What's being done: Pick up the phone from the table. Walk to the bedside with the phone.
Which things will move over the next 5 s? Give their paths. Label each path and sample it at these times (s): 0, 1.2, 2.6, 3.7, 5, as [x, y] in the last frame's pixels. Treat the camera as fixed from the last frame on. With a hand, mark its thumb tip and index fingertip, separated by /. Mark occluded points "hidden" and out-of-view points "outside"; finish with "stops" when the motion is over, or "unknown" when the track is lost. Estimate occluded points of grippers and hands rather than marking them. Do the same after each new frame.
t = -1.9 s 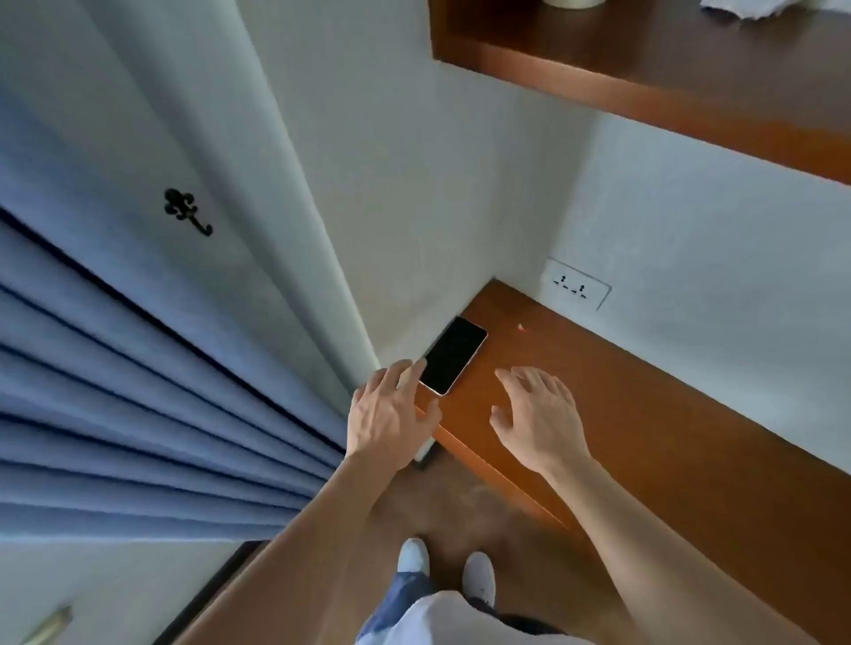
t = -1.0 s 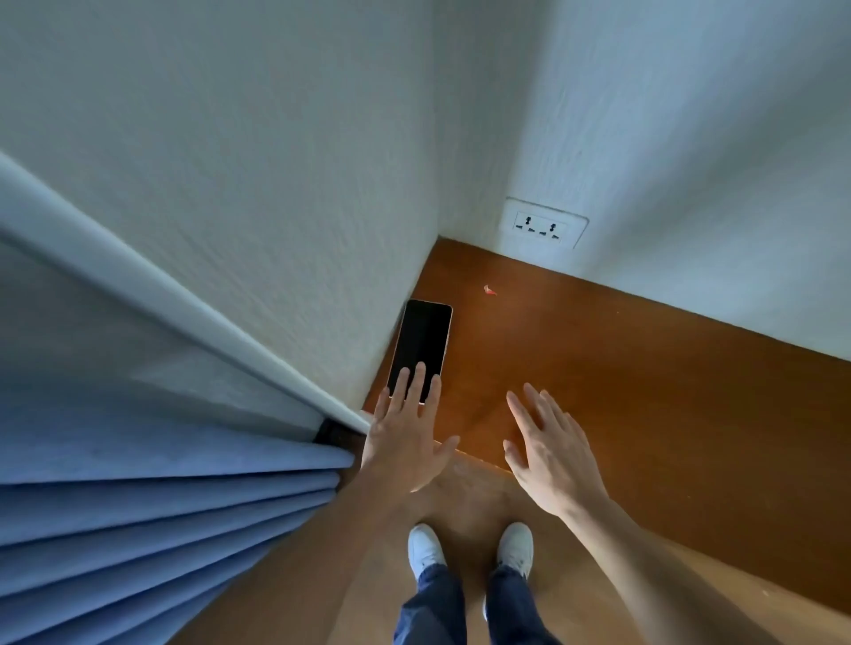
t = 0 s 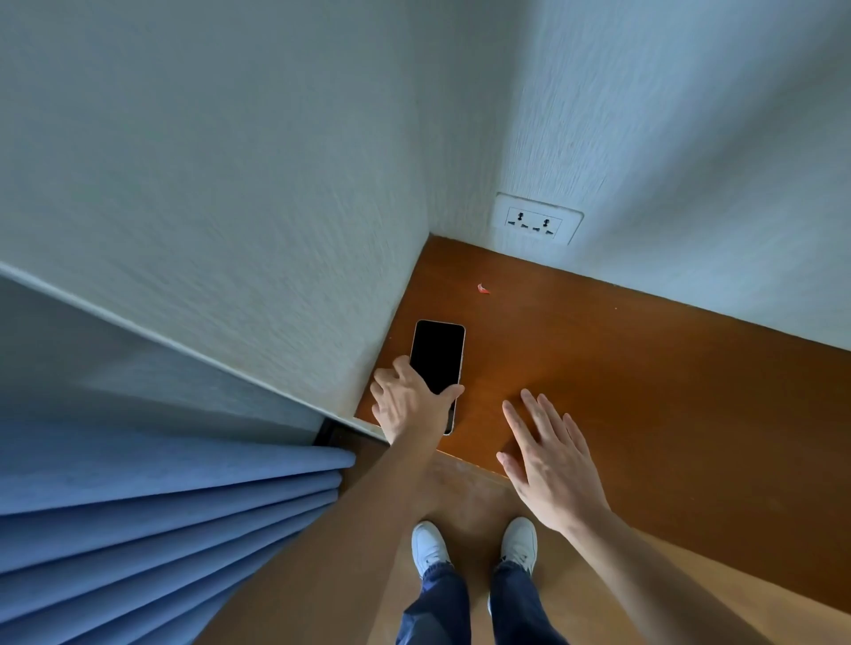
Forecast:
black smartphone: [436, 372] [476, 399] outside hidden hidden
left hand: [460, 383]/[401, 360] [459, 365]/[450, 369] outside unknown
right hand: [501, 450]/[511, 405] [515, 422]/[502, 415] outside outside unknown

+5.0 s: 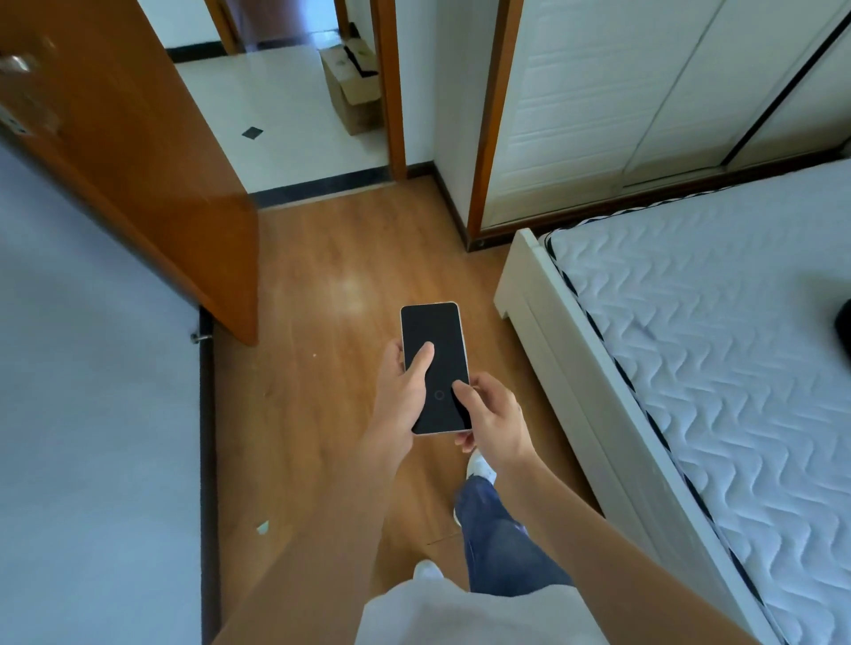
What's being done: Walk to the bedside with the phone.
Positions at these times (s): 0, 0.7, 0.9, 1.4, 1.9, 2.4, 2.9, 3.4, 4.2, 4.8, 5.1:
black smartphone: [436, 367] [497, 176] [503, 157] [499, 90] [508, 44] [554, 28] [644, 10] [721, 12] [831, 4] outside outside
left hand: [428, 344]/[426, 346] [494, 155]/[488, 163] [499, 136]/[494, 144] [499, 72]/[494, 78] [510, 29]/[506, 39] [558, 14]/[553, 24] outside/[643, 8] outside/[726, 9] outside/[840, 3] outside outside
right hand: [457, 383]/[454, 396] [517, 178]/[509, 195] [519, 159]/[514, 180] [515, 97]/[509, 106] [521, 47]/[515, 56] [566, 29]/[558, 38] [656, 11]/[645, 19] [733, 17]/[720, 23] outside/[825, 19] outside outside

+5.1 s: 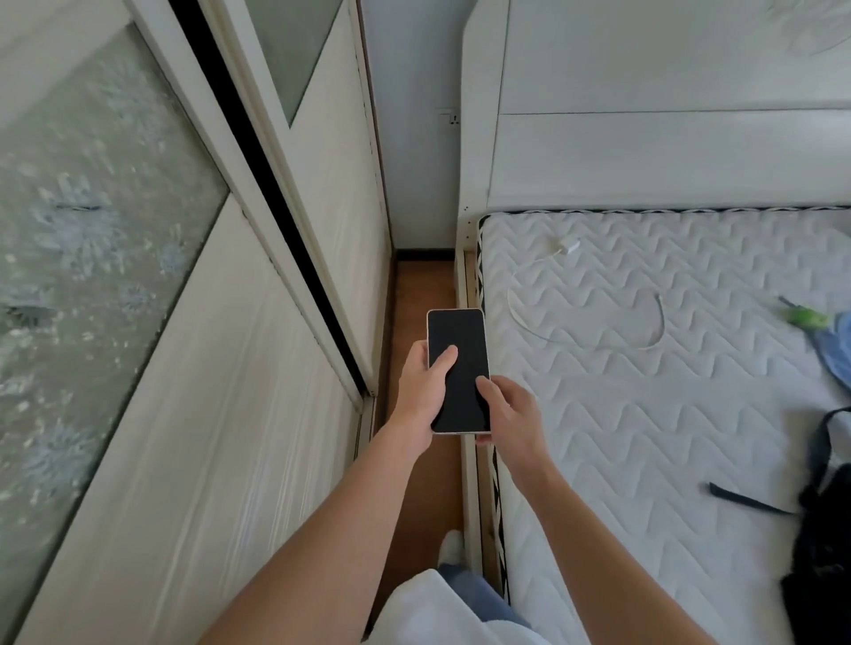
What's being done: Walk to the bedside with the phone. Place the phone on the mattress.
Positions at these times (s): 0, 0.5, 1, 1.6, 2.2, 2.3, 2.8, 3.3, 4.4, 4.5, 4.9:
black smartphone: [459, 371] [445, 273] [430, 186] [469, 182] [574, 194] [580, 194] [588, 190] [580, 244] [572, 271] stops
left hand: [453, 346]/[450, 348] [440, 251]/[437, 256] [426, 170]/[425, 177] [469, 169]/[468, 175] [578, 182]/[574, 188] [584, 182]/[580, 189] [594, 180]/[591, 185] [585, 239]/[584, 239] [574, 267]/[563, 261] [569, 257]/[560, 255] [527, 255]/[533, 238]
right hand: [480, 382]/[466, 395] [470, 286]/[459, 295] [456, 201]/[448, 213] [486, 189]/[478, 201] [594, 204]/[578, 216] [599, 204]/[583, 215] [602, 199]/[592, 204] [588, 259]/[589, 265] [566, 302]/[591, 298] [567, 302]/[591, 297] [565, 258]/[578, 254]

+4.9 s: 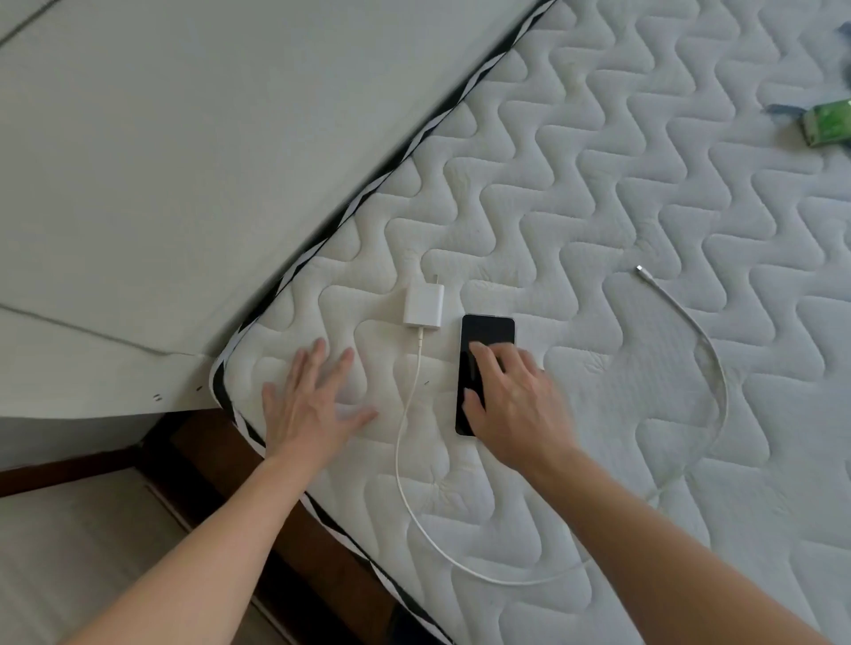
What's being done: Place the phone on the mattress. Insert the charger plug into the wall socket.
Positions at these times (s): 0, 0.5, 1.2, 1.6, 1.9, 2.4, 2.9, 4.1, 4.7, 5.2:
white charger plug: [424, 305] [423, 298] [350, 304] outside outside outside outside outside outside outside
white charging cable: [545, 580] [545, 580] [543, 626] outside hidden hidden hidden hidden [56, 467] [67, 459]
left hand: [375, 405]/[346, 347] [378, 410]/[347, 345] [291, 401]/[253, 346] outside outside outside outside outside outside outside
right hand: [470, 390]/[476, 344] [402, 298]/[439, 306] [314, 331]/[353, 308] outside outside outside outside outside outside outside

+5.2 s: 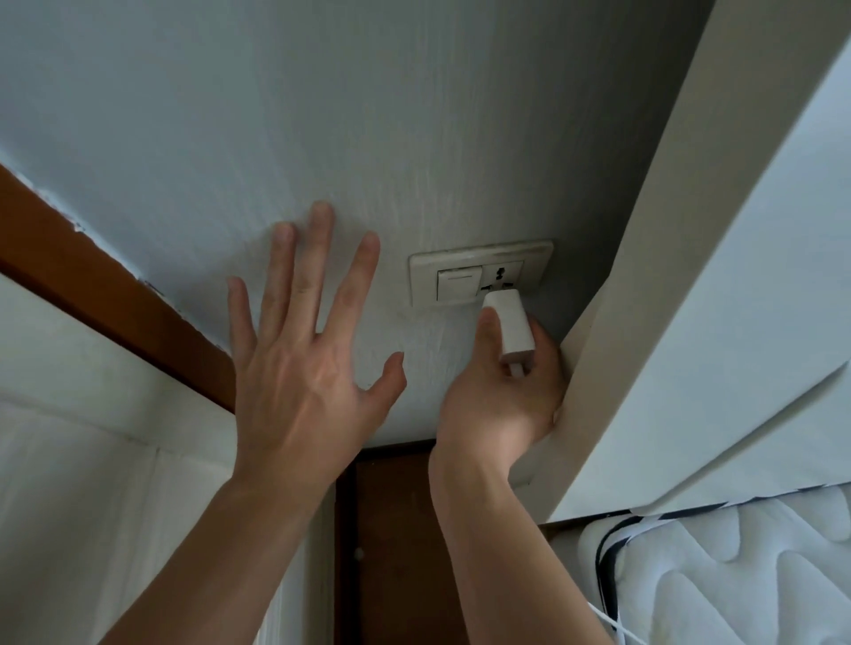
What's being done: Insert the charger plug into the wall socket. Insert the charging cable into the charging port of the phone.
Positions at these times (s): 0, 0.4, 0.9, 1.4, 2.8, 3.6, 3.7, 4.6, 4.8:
white charger plug: [508, 324] [507, 326] [506, 316] [501, 309] [530, 349] hidden hidden hidden hidden
white charging cable: [612, 622] [614, 619] [637, 628] hidden outside outside outside outside outside
left hand: [392, 354]/[354, 237] [393, 354]/[355, 238] [399, 350]/[360, 239] [392, 350]/[353, 236] [429, 637]/[394, 509] outside outside outside outside
right hand: [492, 314]/[514, 309] [489, 312]/[515, 306] [485, 300]/[508, 297] [492, 295]/[502, 295] outside/[514, 582] outside outside outside outside

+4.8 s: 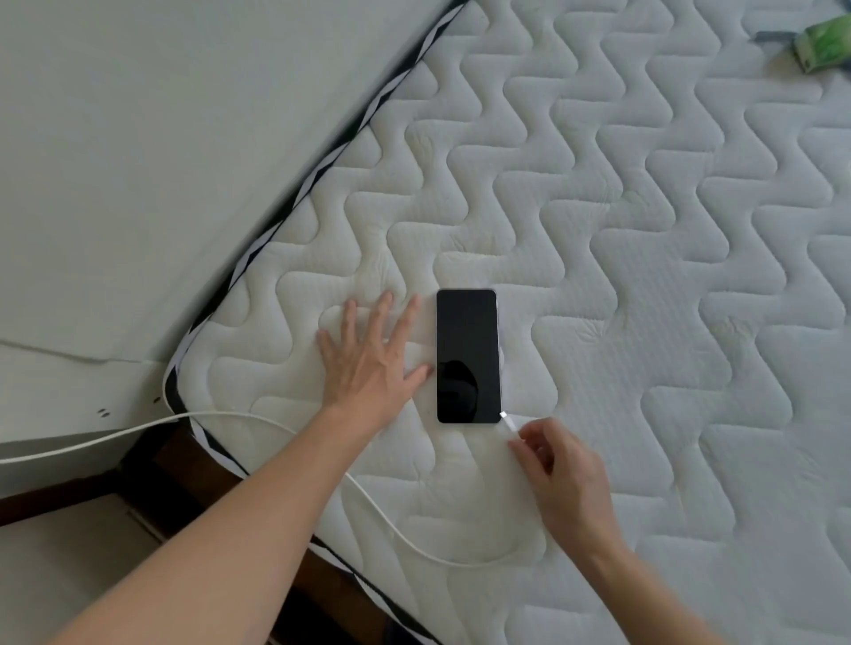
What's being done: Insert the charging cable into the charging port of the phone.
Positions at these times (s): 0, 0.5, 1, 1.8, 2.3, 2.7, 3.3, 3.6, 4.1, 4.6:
white charging cable: [273, 422] [266, 419] [266, 420] [258, 410] [251, 407] [253, 409] [264, 417] stops
left hand: [428, 362]/[410, 290] [456, 395]/[476, 335] [491, 401]/[475, 296] [490, 390]/[467, 290] [490, 391]/[465, 288] [490, 393]/[453, 280] [489, 392]/[461, 280] [444, 366]/[414, 305] [417, 386]/[396, 327] [135, 263]/[131, 98]
right hand: [515, 445]/[520, 451] [497, 470]/[497, 475] [494, 455]/[496, 472] [489, 450]/[493, 468] [488, 439]/[491, 463] [489, 439]/[502, 470] [487, 439]/[502, 458] [533, 411]/[537, 409] [549, 408]/[547, 360] [595, 220]/outside

